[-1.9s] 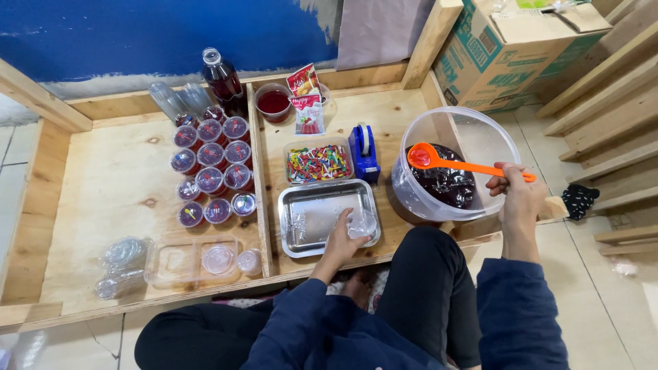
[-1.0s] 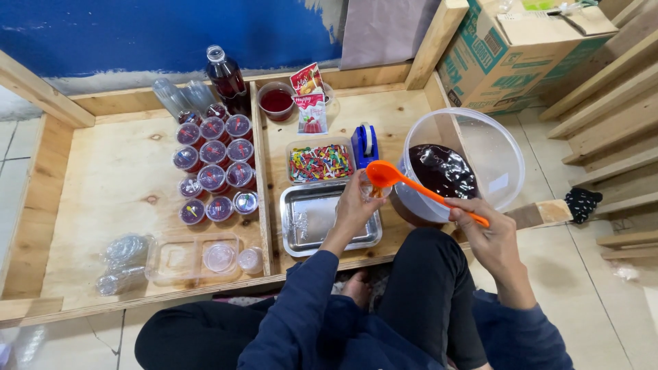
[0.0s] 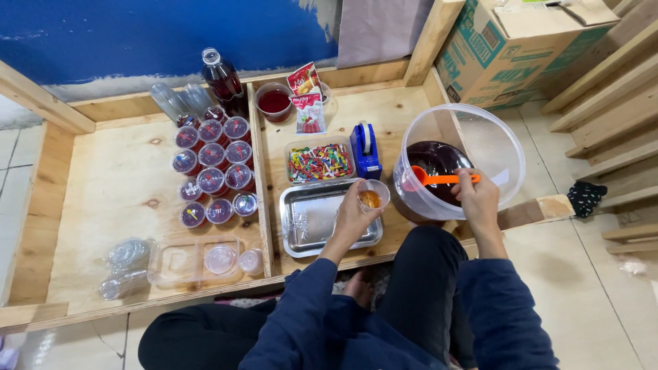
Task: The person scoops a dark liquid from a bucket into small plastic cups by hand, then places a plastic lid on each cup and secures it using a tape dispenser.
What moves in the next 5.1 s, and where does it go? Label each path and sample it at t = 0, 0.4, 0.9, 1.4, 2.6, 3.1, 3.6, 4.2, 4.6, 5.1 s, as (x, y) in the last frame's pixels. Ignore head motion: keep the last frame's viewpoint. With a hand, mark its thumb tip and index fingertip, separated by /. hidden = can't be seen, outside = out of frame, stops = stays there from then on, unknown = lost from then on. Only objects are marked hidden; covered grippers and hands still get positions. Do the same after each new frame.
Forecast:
orange plastic ladle: (439, 179) (466, 171) (431, 184) (416, 193) (475, 174) (427, 189) (397, 203) (449, 179) (452, 184) (473, 177)
right hand: (462, 172)/(455, 174) (520, 174)/(506, 175) (481, 189)/(467, 187) (453, 222)/(446, 213) (539, 174)/(520, 176) (477, 188)/(461, 188) (428, 232)/(420, 222) (476, 179)/(468, 177) (493, 178)/(480, 180) (541, 182)/(524, 186)

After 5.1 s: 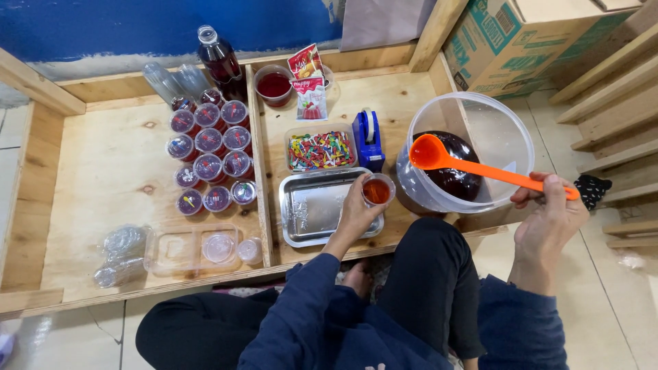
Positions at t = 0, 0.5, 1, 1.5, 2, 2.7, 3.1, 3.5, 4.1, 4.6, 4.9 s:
orange plastic ladle: (481, 170) (406, 192) (432, 196) (445, 178) (469, 175) (418, 189) (363, 210) (345, 221) (326, 224) (319, 231) (318, 236)
small clear plastic cup: (377, 190) (366, 190) (371, 190) (379, 192) (376, 193) (345, 202) (325, 212) (318, 217) (316, 220) (322, 219) (322, 219)
left hand: (388, 206)/(370, 174) (382, 207)/(358, 175) (384, 206)/(363, 174) (390, 208)/(370, 176) (387, 209)/(369, 177) (359, 212)/(337, 186) (338, 221)/(319, 200) (332, 226)/(315, 207) (309, 233)/(306, 208) (295, 239)/(296, 217) (296, 240)/(297, 220)
right hand: (553, 176)/(534, 180) (449, 212)/(439, 206) (489, 229)/(475, 219) (466, 175)/(461, 174) (518, 174)/(505, 176) (476, 190)/(464, 188) (409, 214)/(401, 211) (389, 228)/(382, 224) (372, 239)/(368, 233) (369, 257)/(364, 253) (364, 265)/(359, 260)

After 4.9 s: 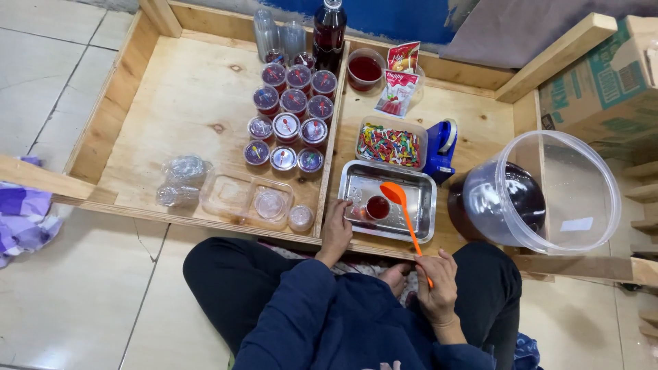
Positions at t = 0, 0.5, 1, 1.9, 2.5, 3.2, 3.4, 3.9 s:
orange plastic ladle: (407, 221) (416, 213) (414, 210) (420, 214) stops
round clear plastic lid: (269, 203) (269, 203) (269, 203) (287, 200) (291, 200) (284, 197) (312, 190) (395, 208)
left hand: (343, 221)/(351, 203) (349, 222)/(356, 205) (289, 201)/(289, 188) (288, 205)/(284, 191) (289, 208)/(286, 194) (274, 196)/(270, 188) (296, 197)/(292, 189) (370, 208)/(376, 209)
right hand: (420, 266)/(417, 259) (413, 238)/(413, 229) (392, 234)/(399, 226) (300, 215)/(298, 215) (300, 214)/(299, 214) (305, 199)/(302, 193) (318, 192)/(316, 182) (393, 207)/(393, 192)

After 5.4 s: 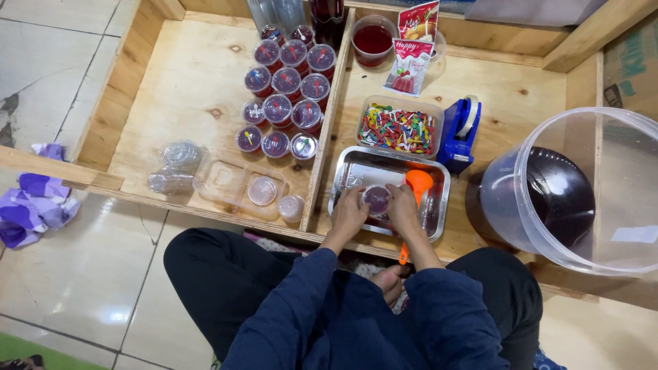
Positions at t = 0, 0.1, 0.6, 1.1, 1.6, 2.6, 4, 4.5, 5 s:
left hand: (368, 204)/(365, 189) (375, 210)/(366, 183) (371, 212)/(371, 185) (372, 212)/(372, 185) (364, 205)/(364, 184) (361, 188)/(365, 188) (358, 190)/(367, 181) (365, 204)/(361, 184) (359, 193)/(363, 186)
right hand: (387, 198)/(385, 187) (387, 198)/(386, 187) (378, 215)/(383, 185) (379, 215)/(383, 185) (376, 209)/(384, 182) (369, 211)/(380, 182) (370, 210)/(382, 180) (380, 202)/(383, 176) (375, 207)/(381, 181)

